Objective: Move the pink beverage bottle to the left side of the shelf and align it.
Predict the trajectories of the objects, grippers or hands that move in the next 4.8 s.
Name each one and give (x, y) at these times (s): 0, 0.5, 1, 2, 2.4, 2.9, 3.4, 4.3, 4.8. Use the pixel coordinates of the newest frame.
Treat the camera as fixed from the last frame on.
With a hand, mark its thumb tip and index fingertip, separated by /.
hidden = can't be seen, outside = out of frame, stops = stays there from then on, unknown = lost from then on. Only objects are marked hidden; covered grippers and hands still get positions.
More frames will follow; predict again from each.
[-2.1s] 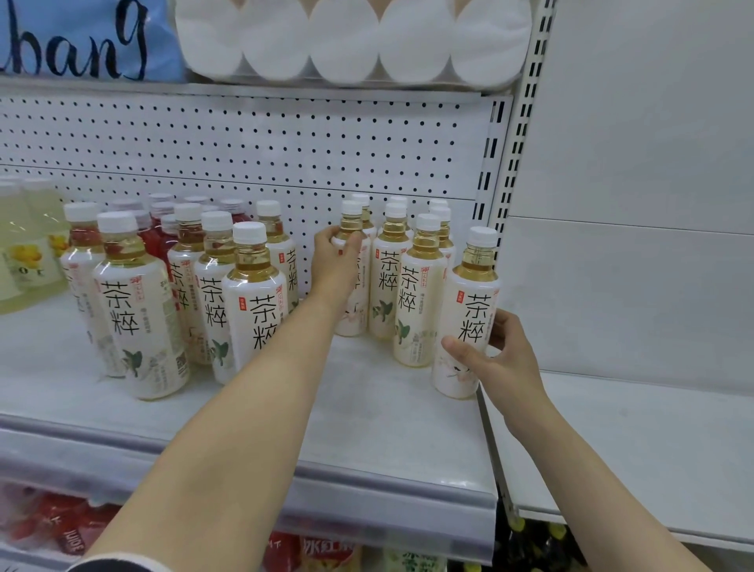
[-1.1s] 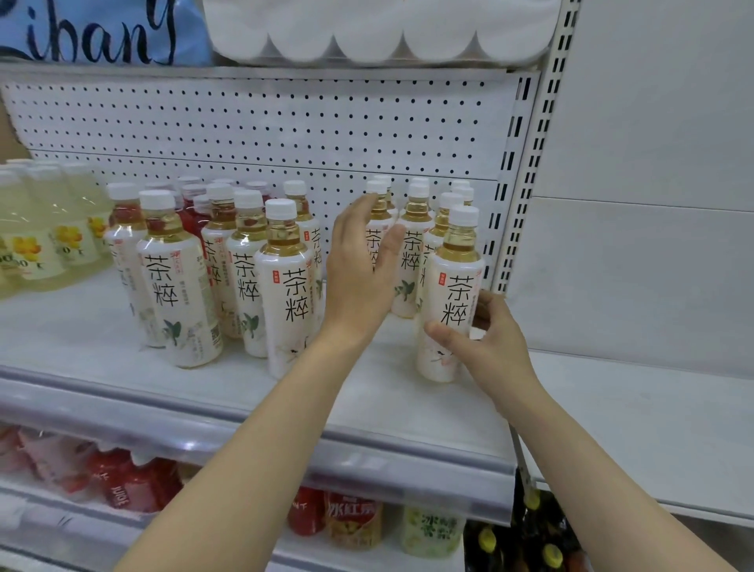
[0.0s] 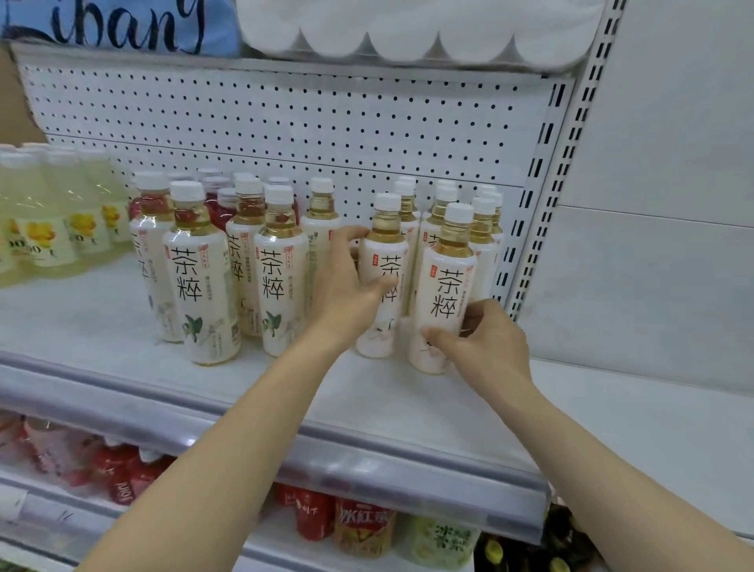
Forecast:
white-label tea bottle with pale flower print: (444, 292) (443, 282) (340, 254) (313, 246) stops
white-label tea bottle with pale flower print: (382, 280) (390, 265) (381, 268) (376, 264) (375, 264) (370, 261) (322, 235) stops
white-label tea bottle with green leaf print: (483, 254) (483, 254) (483, 254) (446, 271) (425, 269) (401, 261) (349, 217) stops
white-label tea bottle with green leaf print: (282, 274) (282, 274) (282, 274) (282, 274) (282, 274) (282, 274) (282, 274) (362, 296) (459, 308)
white-label tea bottle with green leaf print: (203, 280) (203, 280) (203, 280) (203, 280) (203, 280) (203, 280) (203, 280) (241, 284) (384, 290)
left hand: (394, 279)/(368, 230) (401, 267)/(375, 221) (385, 268)/(370, 236) (397, 287)/(375, 246) (399, 294)/(377, 260) (399, 295)/(382, 260) (406, 283)/(374, 234) (270, 293)/(241, 264) (403, 327)/(374, 279)
right hand: (425, 328)/(457, 313) (432, 329)/(468, 313) (408, 317)/(443, 308) (457, 305)/(503, 300) (460, 315)/(493, 301) (472, 320)/(491, 302) (488, 300)/(526, 289) (344, 337)/(384, 301) (438, 351)/(478, 322)

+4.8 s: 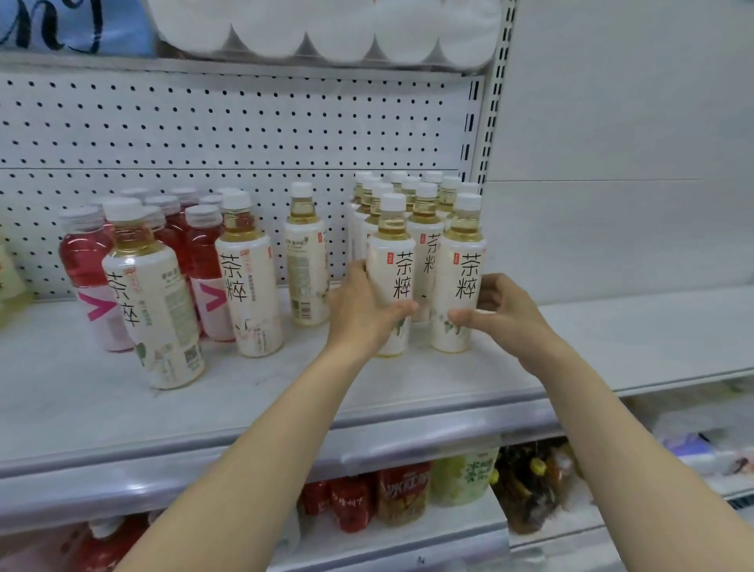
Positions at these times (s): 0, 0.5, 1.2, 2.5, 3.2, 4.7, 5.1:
white-label tea bottle with green leaf print: (458, 277) (446, 272) (446, 220) stops
white-label tea bottle with green leaf print: (391, 277) (399, 273) (392, 231) stops
white-label tea bottle with green leaf print: (154, 301) (154, 301) (154, 301) (349, 296) (390, 301) (465, 292) (465, 291)
white-label tea bottle with pale flower print: (249, 280) (249, 280) (249, 280) (490, 304) (485, 268) (502, 251) (502, 251)
white-label tea bottle with green leaf print: (306, 257) (306, 257) (306, 257) (306, 257) (306, 257) (330, 291) (373, 303)
left hand: (418, 305)/(374, 270) (428, 297)/(374, 262) (373, 269)/(318, 231) (386, 332)/(332, 298) (409, 354)/(371, 311) (358, 313)/(335, 282) (394, 332)/(356, 294)
right hand: (449, 318)/(468, 286) (441, 310)/(458, 281) (462, 238)/(482, 221) (484, 337)/(491, 296) (481, 289)/(496, 262) (462, 318)/(475, 282) (462, 319)/(475, 284)

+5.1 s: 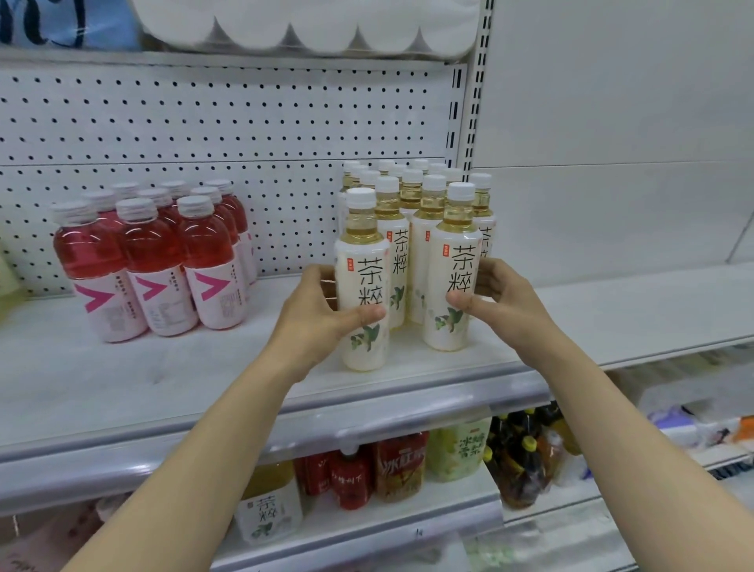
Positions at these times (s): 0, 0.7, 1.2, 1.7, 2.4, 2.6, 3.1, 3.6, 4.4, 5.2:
white-label tea bottle with green leaf print: (451, 271) (454, 271) (454, 270) (453, 272) (449, 273) (448, 273) (451, 273) (447, 293) stops
white-label tea bottle with green leaf print: (363, 283) (406, 274) (409, 276) (415, 274) (414, 275) (411, 276) (408, 276) (403, 282) stops
left hand: (384, 312)/(347, 277) (422, 294)/(385, 266) (421, 292)/(384, 264) (420, 292)/(372, 260) (419, 296)/(399, 264) (418, 295)/(399, 265) (419, 293)/(400, 265) (321, 238)/(260, 216) (113, 296)/(109, 270) (121, 306)/(111, 276)
right hand: (449, 298)/(462, 265) (455, 294)/(456, 262) (456, 296)/(457, 271) (458, 298)/(472, 253) (469, 306)/(472, 262) (465, 307)/(468, 263) (463, 305)/(467, 263) (423, 176)/(462, 125) (200, 294)/(216, 268) (203, 297)/(216, 273)

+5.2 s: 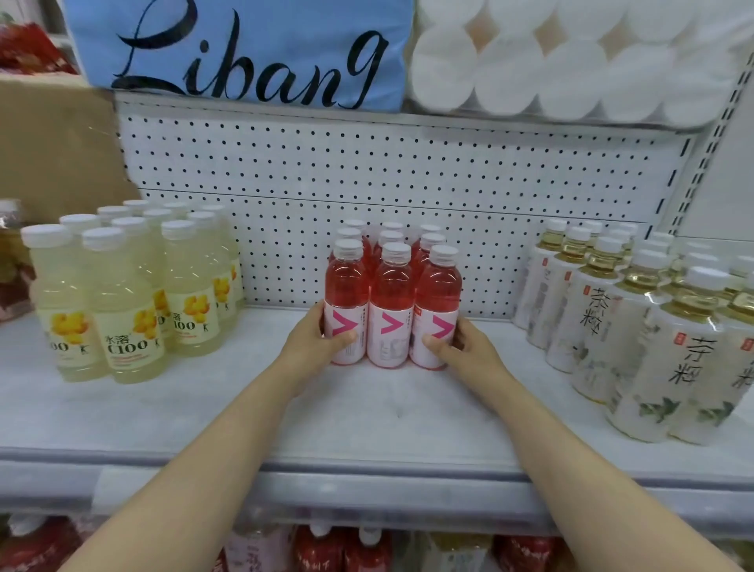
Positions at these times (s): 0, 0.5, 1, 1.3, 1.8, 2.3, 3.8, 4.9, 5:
pale yellow C100 lemon drink bottle: (124, 307) (124, 307) (124, 307) (124, 307) (124, 307) (119, 306) (127, 307) (99, 307) (99, 307)
left hand: (354, 334)/(345, 305) (353, 332)/(342, 305) (355, 332)/(343, 304) (318, 302)/(285, 279) (53, 312)/(10, 284) (71, 337)/(63, 302) (76, 351)/(65, 315) outside outside
right hand: (424, 337)/(432, 315) (423, 339)/(431, 315) (422, 339)/(432, 318) (431, 295)/(479, 263) (123, 339)/(179, 304) (107, 339)/(148, 315) (101, 357)/(152, 327) outside outside

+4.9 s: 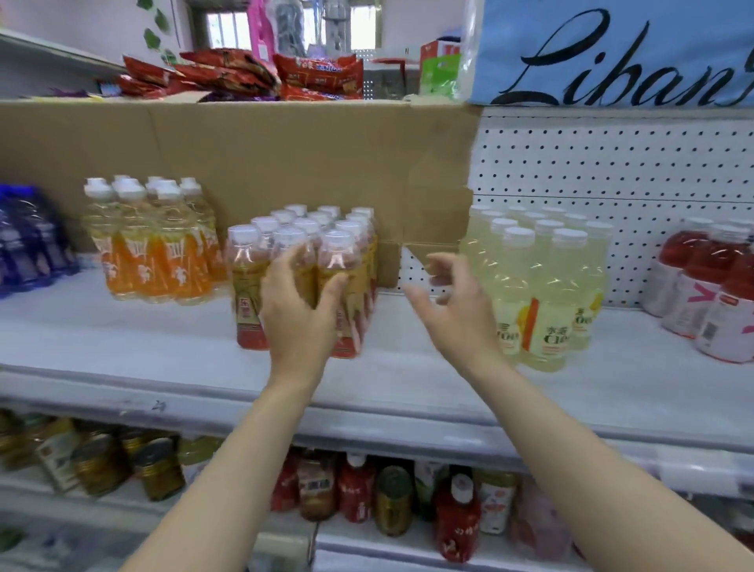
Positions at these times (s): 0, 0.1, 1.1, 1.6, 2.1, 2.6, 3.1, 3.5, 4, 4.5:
left hand: (339, 272)/(303, 243) (275, 274)/(233, 245) (258, 310)/(251, 285) (238, 293)/(217, 265) (89, 249)/(75, 234) (113, 257)/(117, 242) (114, 255)/(119, 243) (113, 254)/(117, 241) outside outside
right hand: (406, 286)/(427, 260) (353, 308)/(379, 278) (325, 323)/(342, 297) (320, 271)/(381, 244) (140, 257)/(174, 234) (168, 269)/(197, 259) (171, 267)/(203, 259) (174, 265)/(203, 258) (35, 208)/(74, 194) outside

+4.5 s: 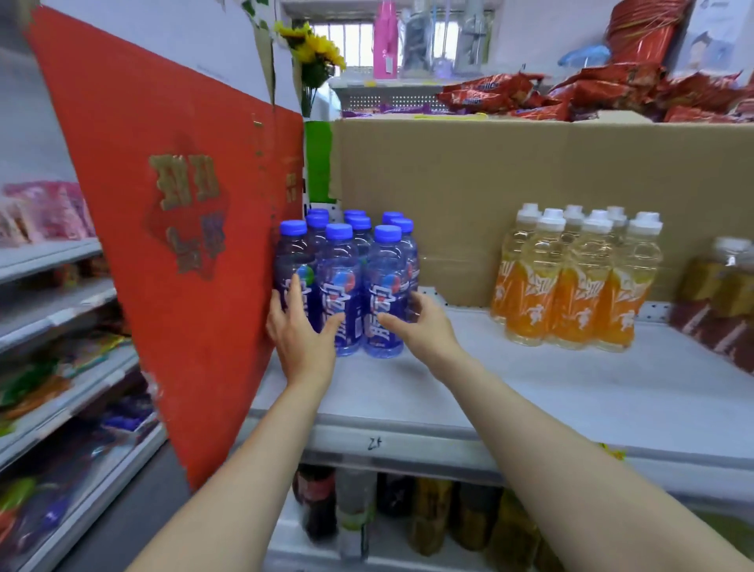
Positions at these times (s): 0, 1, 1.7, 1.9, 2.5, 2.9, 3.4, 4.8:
left hand: (340, 315)/(294, 278) (344, 316)/(283, 293) (345, 317)/(285, 293) (343, 315)/(284, 292) (318, 236)/(286, 218) (306, 237)/(290, 221) (336, 261)/(306, 230) (363, 272)/(336, 220)
right hand: (372, 319)/(395, 300) (390, 321)/(404, 299) (391, 320)/(408, 297) (391, 320)/(410, 297) (395, 295)/(412, 275) (396, 296)/(412, 274) (396, 295)/(413, 274) (393, 309)/(408, 289)

